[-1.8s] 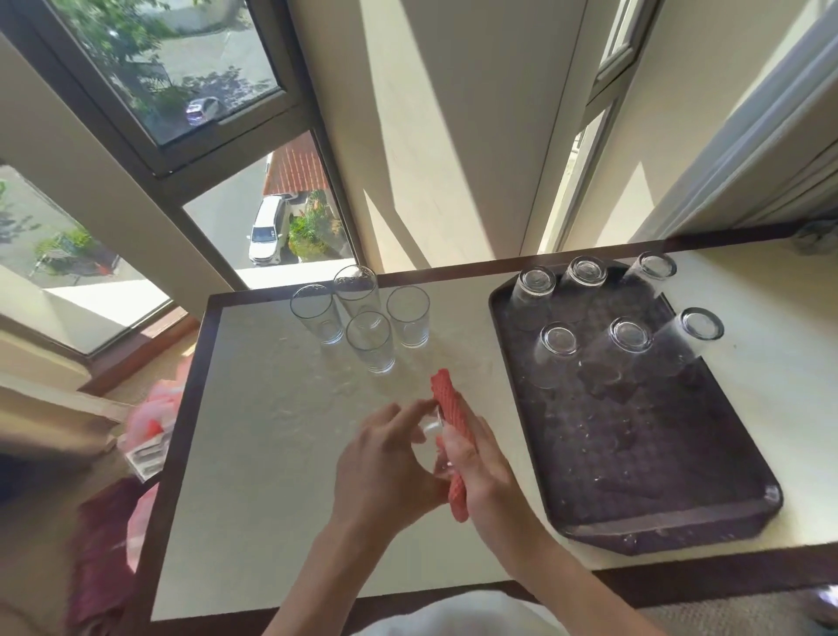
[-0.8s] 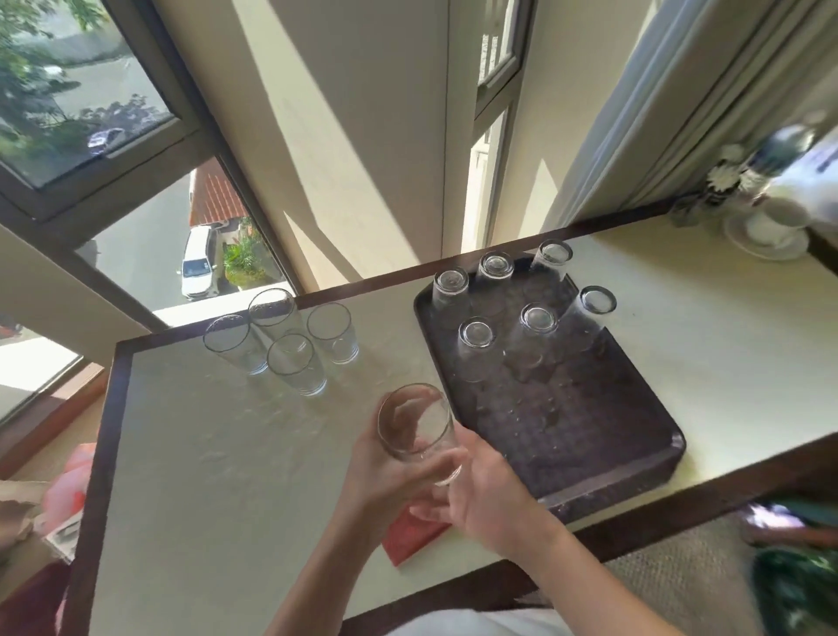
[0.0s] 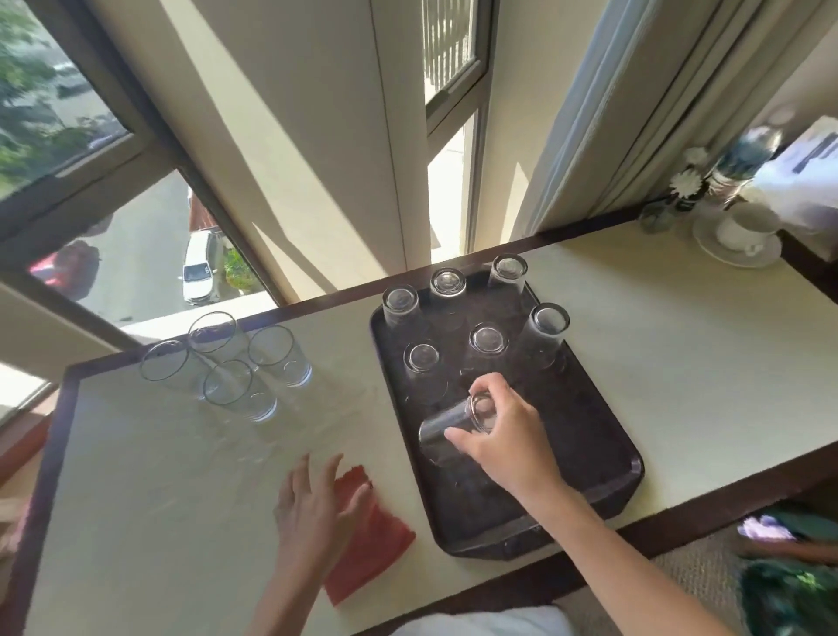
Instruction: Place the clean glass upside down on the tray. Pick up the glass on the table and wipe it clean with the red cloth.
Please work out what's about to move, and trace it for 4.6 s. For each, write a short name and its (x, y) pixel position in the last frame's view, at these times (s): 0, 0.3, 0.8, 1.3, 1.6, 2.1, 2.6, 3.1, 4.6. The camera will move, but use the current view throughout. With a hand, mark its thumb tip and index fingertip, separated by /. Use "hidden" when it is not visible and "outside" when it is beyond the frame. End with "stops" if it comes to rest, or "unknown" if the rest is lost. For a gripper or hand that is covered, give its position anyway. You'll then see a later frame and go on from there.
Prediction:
red cloth: (367, 538) (367, 538) (367, 538) (386, 520) (366, 518) (322, 503) (189, 564) (273, 512) (299, 550)
clear drinking glass: (177, 370) (177, 370) (177, 370) (177, 370) (176, 373) (144, 426) (184, 522) (236, 503) (271, 460)
left hand: (364, 483)/(338, 450) (359, 505)/(331, 468) (319, 514)/(310, 475) (184, 470)/(160, 442) (197, 393)/(160, 365) (178, 420)/(154, 406) (196, 485)/(240, 458) (203, 460)/(254, 433) (305, 489)/(264, 403)
right hand: (447, 429)/(471, 397) (431, 432)/(439, 393) (338, 519)/(350, 487) (318, 523)/(346, 493) (341, 488)/(340, 478) (322, 465)/(297, 453) (160, 548)/(165, 472) (239, 503)/(266, 425) (327, 458)/(274, 476)

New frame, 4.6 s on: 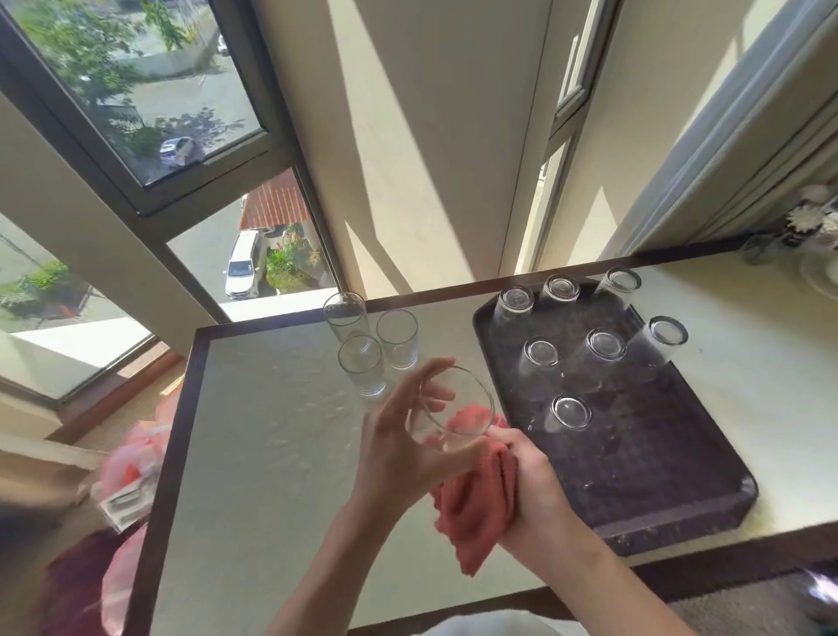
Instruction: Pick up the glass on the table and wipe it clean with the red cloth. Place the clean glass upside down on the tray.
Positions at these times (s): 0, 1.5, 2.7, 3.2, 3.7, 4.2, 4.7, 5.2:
red cloth: (477, 496) (504, 487) (504, 487) (417, 483) (416, 453) (421, 433) (426, 436) (433, 434)
clear drinking glass: (452, 413) (582, 487) (636, 404) (630, 410) stops
clear drinking glass: (364, 366) (364, 366) (364, 366) (364, 366) (364, 366) (361, 368) (413, 460) (417, 447)
left hand: (489, 441)/(456, 361) (610, 523)/(576, 459) (473, 488)/(430, 440) (337, 546)/(314, 515) (346, 462)/(322, 430) (380, 383)/(346, 359) (413, 435)/(388, 410) (409, 384)/(432, 401)
right hand: (487, 422)/(442, 431) (615, 476)/(583, 484) (607, 402)/(632, 372) (391, 514)/(418, 452) (426, 469)/(417, 452) (477, 413)/(442, 412) (426, 443)/(412, 430) (426, 446)/(431, 392)

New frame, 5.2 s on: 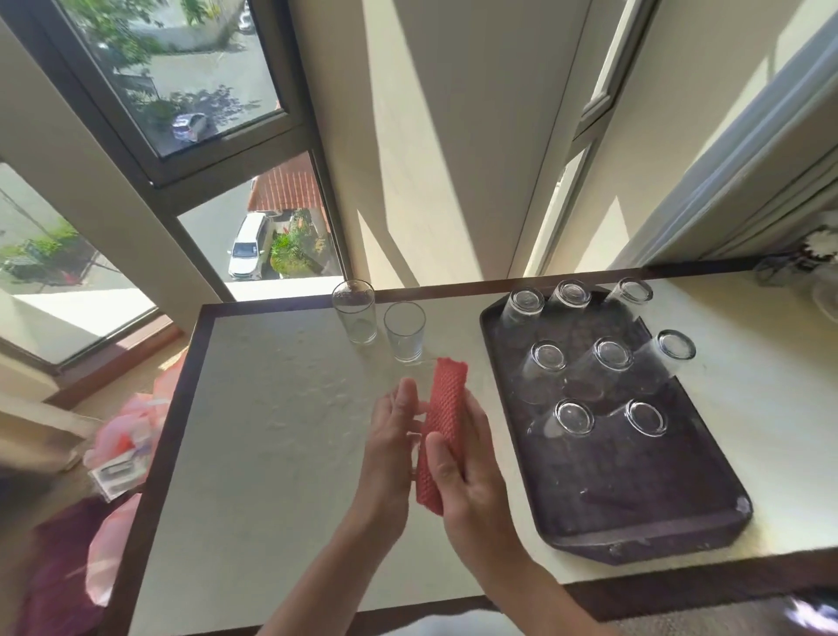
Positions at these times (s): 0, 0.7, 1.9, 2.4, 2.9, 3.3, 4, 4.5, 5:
red cloth: (441, 426) (463, 393) (472, 477) (444, 456) (421, 478) stops
clear drinking glass: (420, 439) (434, 445) (426, 417) (430, 469) (481, 490) (599, 505) (699, 443) (702, 426) (693, 420)
left hand: (418, 375)/(438, 395) (420, 377)/(440, 381) (460, 449)/(434, 382) (443, 511)/(442, 431) (524, 532)/(493, 455) (632, 541)/(585, 484) (514, 491)/(484, 439) (501, 491)/(488, 446) (409, 469)/(407, 444)
right hand: (431, 439)/(439, 385) (451, 400)/(441, 377) (482, 427)/(450, 431) (434, 411)/(411, 422) (511, 468)/(483, 475) (631, 499)/(589, 507) (687, 446)/(711, 413) (694, 445)/(743, 421) (432, 468)/(442, 449)

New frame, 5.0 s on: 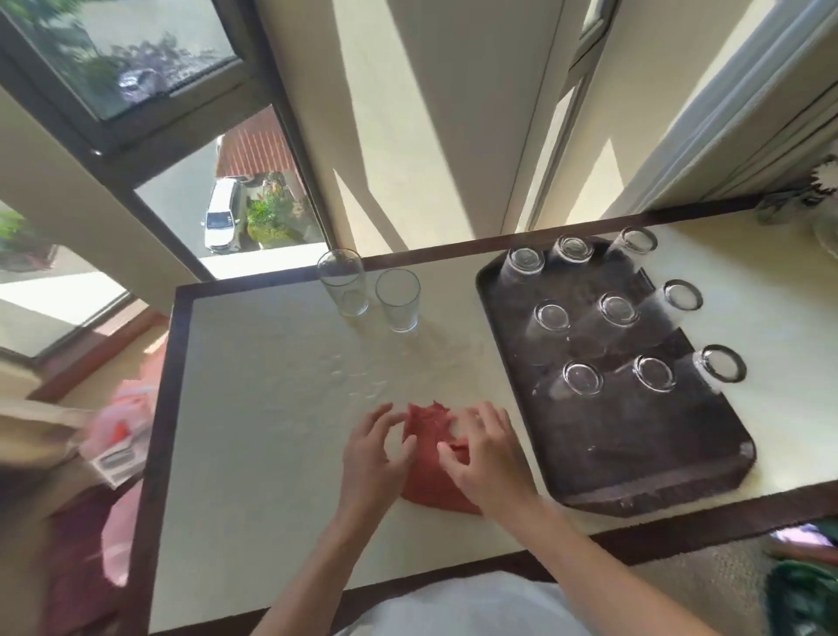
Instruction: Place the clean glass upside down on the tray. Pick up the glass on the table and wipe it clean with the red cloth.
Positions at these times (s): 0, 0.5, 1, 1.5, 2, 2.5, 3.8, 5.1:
red cloth: (429, 462) (438, 429) (455, 436) (461, 434) (411, 384) (431, 373) (414, 384) (427, 413)
tall clear drinking glass: (346, 282) (346, 282) (345, 281) (329, 352) (399, 448) (412, 435) (392, 440) (414, 452)
left hand: (415, 442)/(412, 418) (318, 410)/(304, 387) (368, 306)/(327, 274) (356, 370)/(326, 346) (410, 407)/(421, 384) (400, 384)/(420, 371) (385, 375)/(414, 369) (452, 496)/(423, 413)
right hand: (440, 442)/(448, 421) (411, 453)/(408, 422) (468, 398)/(441, 393) (475, 390)/(442, 386) (397, 401)/(393, 346) (422, 365)/(416, 328) (410, 373)/(391, 344) (417, 398)/(395, 407)

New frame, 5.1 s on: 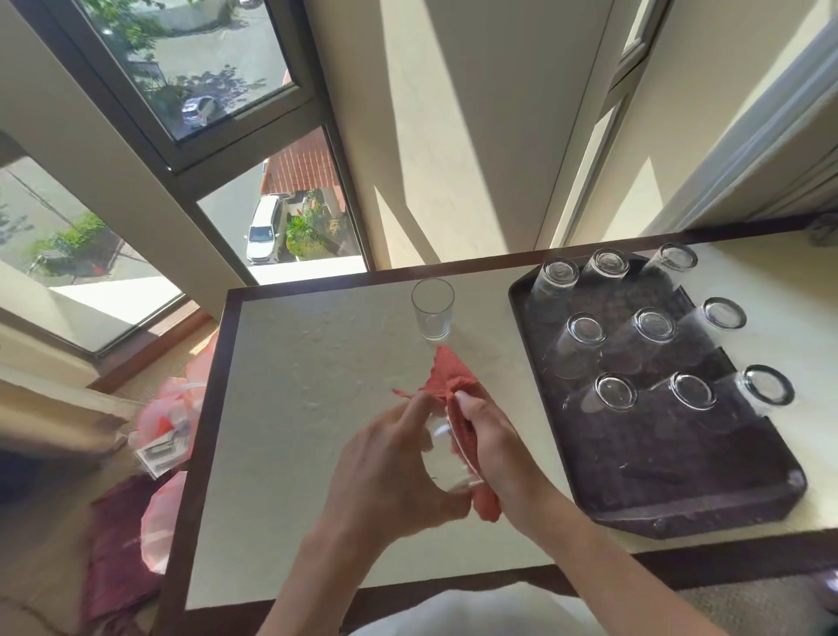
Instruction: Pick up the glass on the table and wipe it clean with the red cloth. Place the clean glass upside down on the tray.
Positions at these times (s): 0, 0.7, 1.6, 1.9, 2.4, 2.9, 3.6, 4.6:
red cloth: (458, 413) (462, 449) (482, 455) (482, 455) (444, 454) (468, 402) (507, 403) (474, 448)
tall clear drinking glass: (445, 449) (441, 469) (640, 469) (625, 466) stops
clear drinking glass: (433, 309) (433, 309) (433, 309) (433, 309) (433, 309) (433, 309) (424, 337) (452, 402)
left hand: (481, 493)/(456, 411) (463, 520)/(448, 445) (498, 477)/(468, 423) (494, 481)/(466, 426) (411, 441)/(394, 418) (417, 369)/(379, 339) (445, 351)/(418, 334) (472, 383)/(450, 367)
right hand: (451, 396)/(430, 403) (460, 429)/(451, 423) (622, 474)/(653, 444) (599, 481)/(625, 439) (425, 466)/(445, 420) (462, 394)/(455, 373) (518, 372)/(495, 375) (479, 382)/(440, 389)

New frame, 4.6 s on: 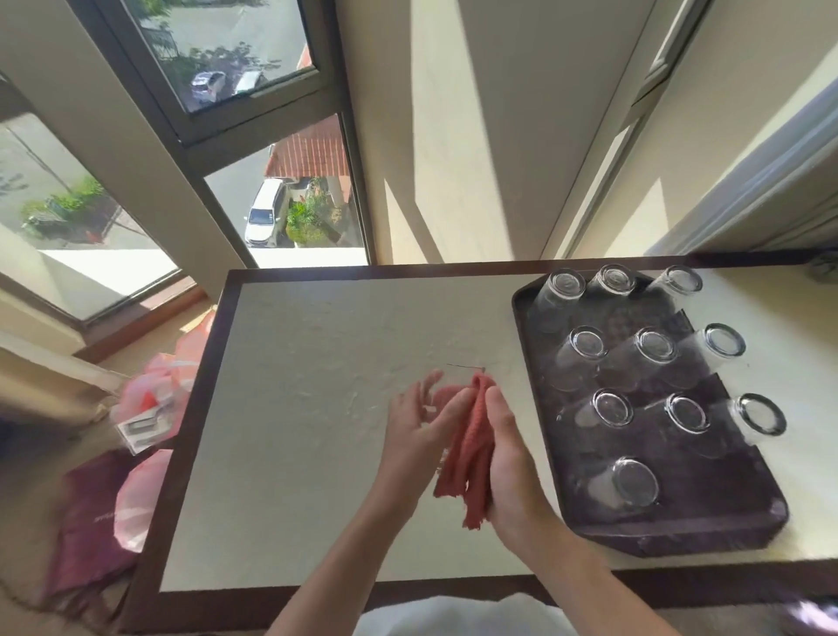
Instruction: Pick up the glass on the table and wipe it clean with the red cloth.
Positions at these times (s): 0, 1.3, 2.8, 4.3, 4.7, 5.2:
red cloth: (470, 452) (463, 427) (486, 445) (511, 483) stops
clear drinking glass: (453, 404) (442, 429) (423, 408) (530, 440) (738, 482) (825, 493)
left hand: (476, 387)/(452, 369) (448, 367)/(453, 368) (454, 444)/(438, 366) (567, 481)/(535, 399) (755, 524)/(707, 433) (535, 463)/(517, 418)
right hand: (483, 386)/(442, 390) (467, 380)/(453, 366) (505, 403)/(466, 408) (568, 444)/(527, 436) (815, 521)/(743, 477) (795, 489)/outside

